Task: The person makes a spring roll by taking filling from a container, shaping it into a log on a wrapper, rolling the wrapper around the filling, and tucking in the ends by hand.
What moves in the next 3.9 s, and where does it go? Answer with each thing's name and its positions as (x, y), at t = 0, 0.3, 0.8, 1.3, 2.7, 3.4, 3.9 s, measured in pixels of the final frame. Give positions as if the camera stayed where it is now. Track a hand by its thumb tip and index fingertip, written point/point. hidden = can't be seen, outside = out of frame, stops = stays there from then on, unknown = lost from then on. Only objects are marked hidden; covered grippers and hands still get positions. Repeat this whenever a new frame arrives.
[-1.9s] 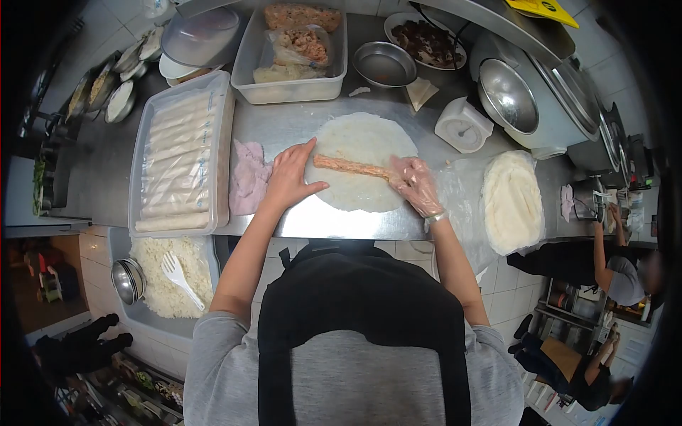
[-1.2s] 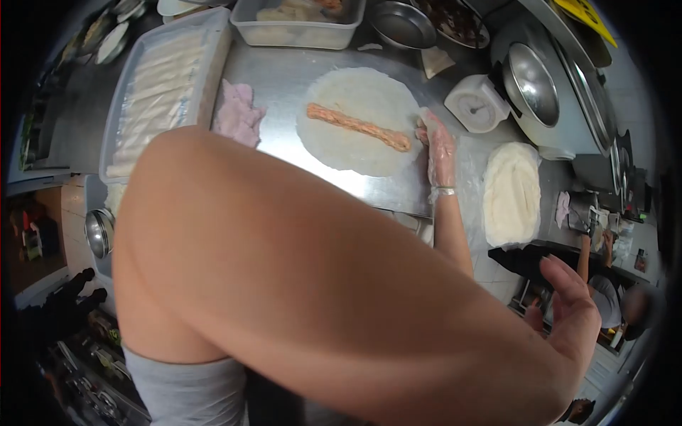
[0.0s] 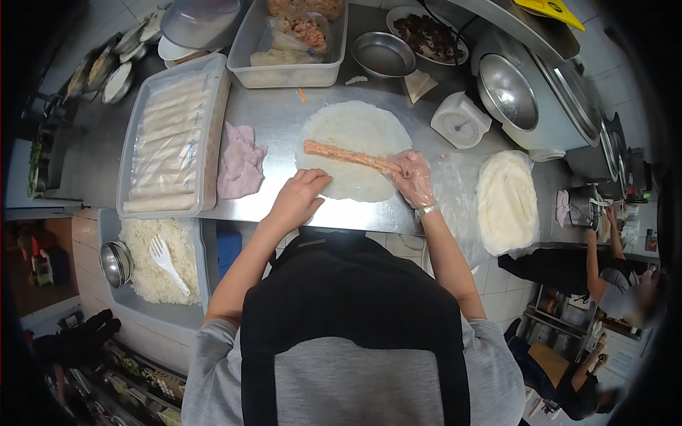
left hand: (320, 197)/(329, 176) (320, 199)/(329, 178) (319, 202)/(329, 180) (319, 204)/(329, 181) (306, 189)/(309, 173) (325, 199)/(332, 181) (344, 201)/(346, 191)
right hand: (388, 172)/(389, 156) (380, 167)/(382, 154) (396, 174)/(397, 153) (383, 174)/(388, 152) (336, 157)/(343, 145) (391, 173)/(392, 155) (376, 165)/(376, 148)

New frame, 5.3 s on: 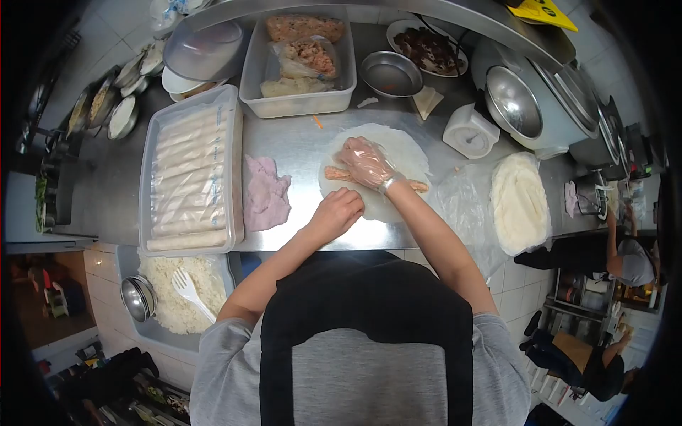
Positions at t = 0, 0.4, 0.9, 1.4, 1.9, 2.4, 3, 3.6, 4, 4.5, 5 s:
white spring roll wrapper: (375, 173) (375, 170) (380, 154) (375, 159) (376, 165) (367, 167) (367, 169) (373, 169) stops
left hand: (359, 210)/(359, 207) (362, 205)/(360, 201) (370, 141)/(368, 134) (366, 174)/(368, 155) (370, 177)/(370, 160) (348, 176)/(343, 161) (355, 181)/(352, 166) (373, 181)/(370, 170) (386, 183)/(381, 169) (408, 181)/(404, 168) (421, 184)/(417, 169)
right hand: (347, 160)/(341, 157) (405, 154)/(401, 142) (413, 159)/(419, 149) (385, 166)/(385, 155) (394, 151)/(397, 141) (359, 134)/(365, 135) (358, 136)/(363, 134) (359, 136)/(362, 135) (376, 141)/(381, 140) stops

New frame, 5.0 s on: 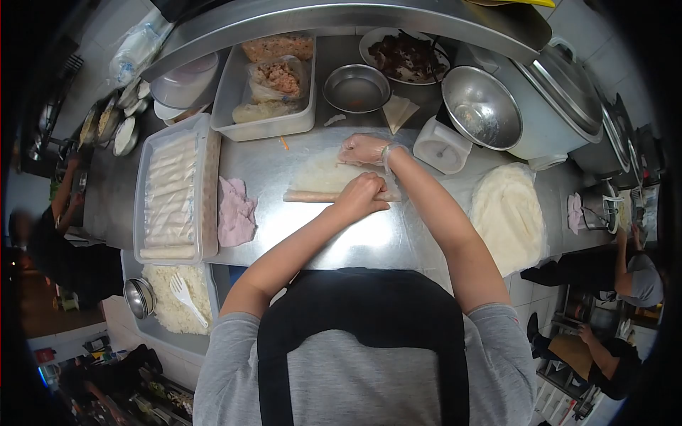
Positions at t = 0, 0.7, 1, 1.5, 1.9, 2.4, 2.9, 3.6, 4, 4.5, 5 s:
white spring roll wrapper: (342, 192) (343, 192) (343, 192) (339, 192) (322, 194) (326, 194) (329, 195) (337, 200) (334, 196) (331, 188) (330, 181)
left hand: (384, 203)/(381, 188) (360, 205)/(355, 191) (368, 204)/(362, 190) (390, 204)/(380, 188) (304, 204)/(298, 189) (311, 206)/(307, 192) (323, 206)/(316, 193) (309, 213)/(305, 205) (320, 217)/(332, 196) (322, 199)/(328, 177) (329, 195)/(336, 175)
right hand: (340, 154)/(345, 158) (339, 155)/(346, 159) (339, 157)/(344, 158) (338, 156)/(344, 160) (306, 167)/(314, 164) (306, 166)/(315, 166) (337, 198)/(336, 188) (379, 197)/(382, 187) (379, 186)/(381, 181) (363, 186)/(361, 176) (362, 170)/(361, 163)

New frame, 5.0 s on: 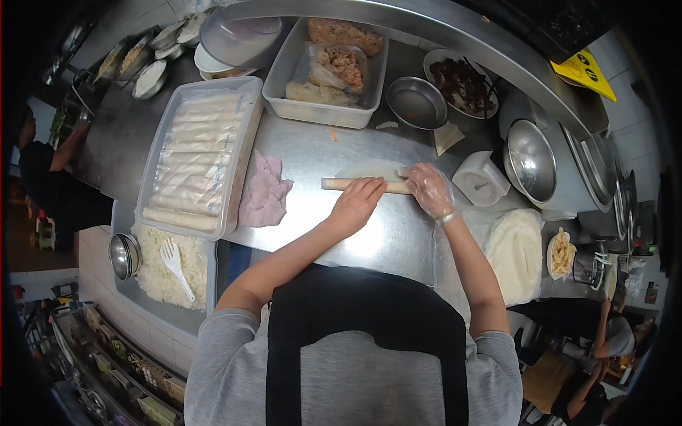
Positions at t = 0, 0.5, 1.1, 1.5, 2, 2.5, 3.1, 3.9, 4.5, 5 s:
white spring roll wrapper: (375, 185) (370, 190) (369, 197) (369, 197) (370, 200) (368, 200) (368, 201) (366, 200) (370, 201) (372, 196)
left hand: (372, 199)/(384, 181) (364, 196)/(382, 184) (372, 221)/(381, 193) (371, 223)/(376, 193) (365, 230)/(369, 199) (365, 229)/(369, 198) (365, 229)/(369, 199) (366, 230)/(367, 199) (365, 230)/(369, 200) (369, 220)/(380, 192)
right hand: (407, 183)/(408, 176) (396, 197)/(395, 188) (412, 107)/(418, 101) (419, 106)/(428, 109) (382, 191)/(395, 182) (381, 191)/(395, 183) (413, 205)/(425, 194) (359, 182)/(371, 166) (396, 192)/(412, 180) (414, 194)/(425, 189)

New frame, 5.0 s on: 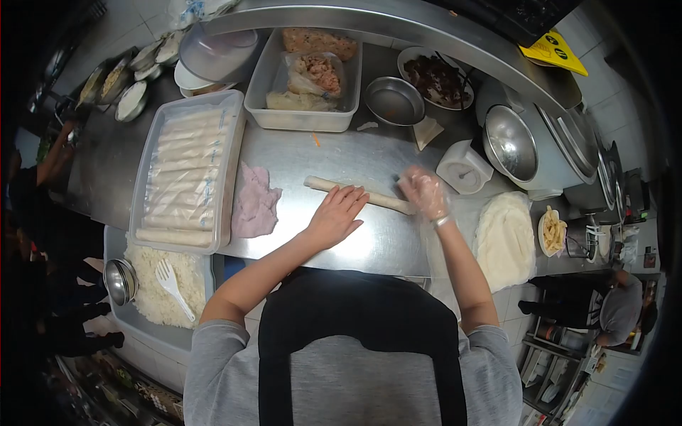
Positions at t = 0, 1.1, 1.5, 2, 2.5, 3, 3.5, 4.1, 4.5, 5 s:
white spring roll wrapper: (360, 195) (369, 164) (397, 154) (389, 171) (396, 174) (400, 172) (398, 207) (406, 172) stops
left hand: (360, 219)/(367, 191) (411, 178)/(410, 163) (427, 163)/(420, 151) (414, 170)/(410, 171) (421, 175)/(422, 174) (427, 181)/(420, 178) (438, 176)/(449, 160) (432, 179)/(435, 171) (434, 173)/(429, 176) (435, 178)/(423, 181)
right hand: (400, 189)/(410, 184) (431, 207)/(432, 198) (439, 193)/(445, 178) (402, 201)/(405, 173) (405, 177)/(404, 152) (426, 184)/(429, 153) (413, 205)/(387, 203) (415, 193)/(418, 163) (442, 195)/(424, 164) (450, 188)/(426, 161)

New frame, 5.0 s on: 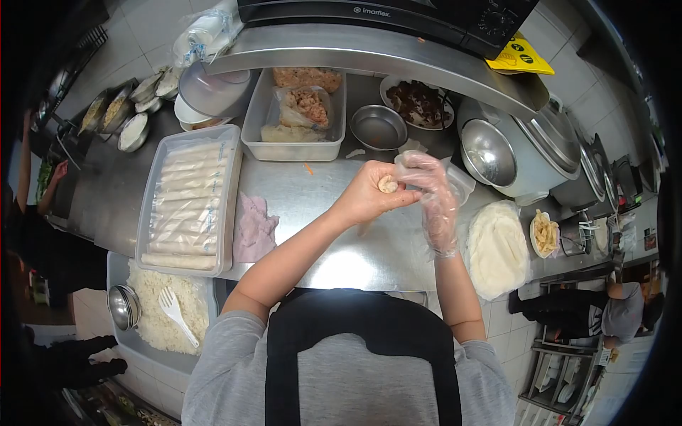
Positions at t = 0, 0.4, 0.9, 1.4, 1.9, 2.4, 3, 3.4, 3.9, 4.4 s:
white spring roll wrapper: (384, 190) (382, 195) (379, 200) (359, 182) (355, 226) (356, 191) (354, 192) (356, 198) (367, 183) (359, 182)
left hand: (413, 192)/(403, 196) (411, 193)/(407, 199) (408, 197)/(407, 199) (322, 144)/(335, 115) (368, 236)/(380, 220) (378, 190)/(375, 186) (375, 192)/(373, 193) (387, 203)/(379, 204) (385, 185)/(381, 143) (385, 188)/(375, 188)
right hand: (424, 196)/(402, 177) (408, 209)/(394, 184) (406, 206)/(390, 184) (387, 233)/(372, 209) (380, 206)/(364, 189) (372, 225)/(366, 202) (359, 205)/(360, 179) (370, 214)/(365, 189) (359, 206)/(355, 190) (378, 205)/(374, 174)

